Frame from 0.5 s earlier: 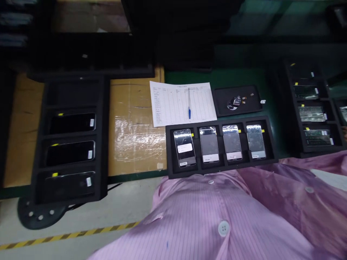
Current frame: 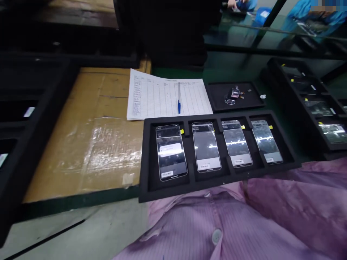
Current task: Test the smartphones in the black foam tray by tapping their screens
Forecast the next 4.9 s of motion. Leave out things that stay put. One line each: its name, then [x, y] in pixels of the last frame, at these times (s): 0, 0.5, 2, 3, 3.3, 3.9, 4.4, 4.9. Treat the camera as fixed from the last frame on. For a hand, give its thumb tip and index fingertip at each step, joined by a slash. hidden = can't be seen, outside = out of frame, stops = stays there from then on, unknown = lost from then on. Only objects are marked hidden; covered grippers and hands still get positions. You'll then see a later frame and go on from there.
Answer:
smartphone with yellow tab: [206, 147] [206, 147] [213, 146] hidden [228, 167] [249, 175] stops
smartphone with yellow tab: [236, 143] [236, 143] [236, 143] [236, 143] [236, 143] [244, 142] [249, 142] [292, 145]
small metal USB test plug: hidden hidden [233, 171] hidden hidden [279, 96] hidden hidden

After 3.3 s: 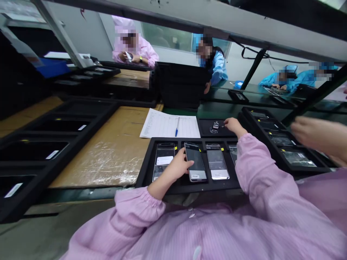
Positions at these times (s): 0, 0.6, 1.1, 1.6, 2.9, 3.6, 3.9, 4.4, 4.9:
smartphone with yellow tab: [217, 162] [220, 158] [223, 159] [232, 149] [257, 126] [228, 162] [228, 162] [232, 161] [232, 161]
smartphone with yellow tab: [234, 153] [234, 153] [234, 153] [234, 153] [234, 153] [234, 153] [234, 153] [239, 160] [243, 159]
left hand: [193, 161]/[190, 149] [224, 172]/[213, 150] [225, 153]/[223, 155] [229, 148]/[225, 142] [235, 134]/[222, 127] [217, 163]/[215, 154] [218, 159]/[217, 152] [239, 162]/[237, 155] [237, 142]/[235, 144]
right hand: [222, 123]/[223, 122] [236, 124]/[235, 123] unknown

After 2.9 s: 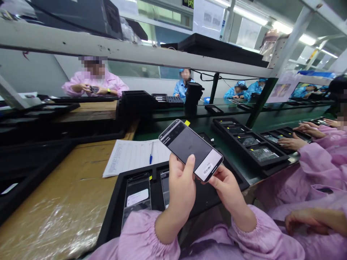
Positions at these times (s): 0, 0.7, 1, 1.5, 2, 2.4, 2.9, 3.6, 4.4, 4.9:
smartphone with yellow tab: [191, 150] [204, 180] stops
smartphone with yellow tab: [218, 172] [218, 172] [218, 172] [221, 172] [225, 170] [224, 169] [225, 165] [188, 164] [159, 172] [176, 173]
small metal USB test plug: hidden hidden hidden hidden hidden hidden hidden [252, 177] [246, 187] [208, 199]
left hand: [196, 153]/[187, 147] [199, 182]/[196, 172] [200, 177]/[198, 169] [219, 174]/[216, 167] [213, 154]/[213, 156] [224, 157]/[224, 160] [222, 158]/[220, 155] [186, 152]/[179, 142] [162, 157]/[153, 144] [172, 159]/[172, 150]
right hand: [206, 180]/[203, 172] [198, 140]/[201, 137] [197, 139]/[199, 136] [206, 128]/[207, 130] [239, 160]/[235, 158] [242, 162]/[240, 158] [253, 165]/[249, 160] [257, 183]/[250, 175] [251, 193]/[243, 192] [211, 205]/[215, 209]

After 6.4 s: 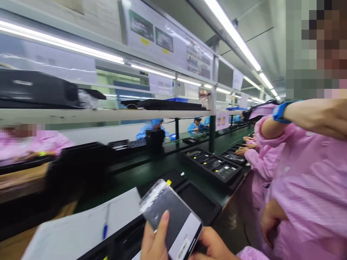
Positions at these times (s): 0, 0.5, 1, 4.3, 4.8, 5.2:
smartphone with yellow tab: [171, 220] [170, 221] [170, 222] [200, 203] stops

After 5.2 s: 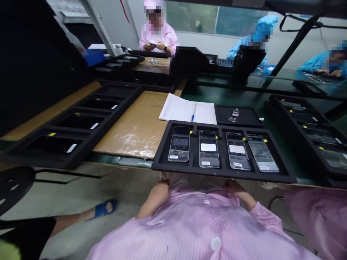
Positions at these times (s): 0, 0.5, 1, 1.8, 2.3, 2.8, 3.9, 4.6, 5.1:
left hand: [171, 191]/[170, 187] [179, 138]/[182, 126] [174, 143]/[179, 127] [171, 140]/[174, 132] [171, 140]/[174, 133] [170, 142]/[174, 135] [172, 136]/[173, 133] [175, 135]/[172, 132] [175, 137]/[173, 132]
right hand: [220, 187]/[224, 190] [244, 146]/[239, 140] [221, 148]/[215, 138] [275, 148]/[275, 139] [274, 149]/[275, 139] [273, 150]/[275, 140] [277, 152]/[275, 145] [271, 153]/[268, 147] [265, 150]/[260, 145]

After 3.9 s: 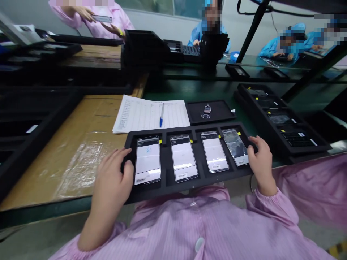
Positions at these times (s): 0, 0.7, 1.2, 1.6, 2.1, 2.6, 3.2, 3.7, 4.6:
smartphone with yellow tab: [147, 160] [147, 160] [147, 160] [147, 160] [147, 160] [145, 166] [135, 163] [140, 165] [150, 162]
left hand: [130, 159]/[134, 151] [136, 156]/[135, 148] [136, 158]/[135, 149] [132, 157]/[135, 146] [138, 138]/[143, 141] [130, 134]/[142, 141] [141, 164]/[136, 143] [138, 158]/[133, 147] [139, 168]/[129, 149]
right hand: [251, 146]/[248, 138] [246, 147]/[243, 141] [240, 146]/[236, 139] [236, 152]/[232, 141] [214, 163]/[208, 151] [215, 162]/[210, 152] [197, 172]/[191, 164] [189, 170]/[183, 157] [266, 149]/[263, 140]

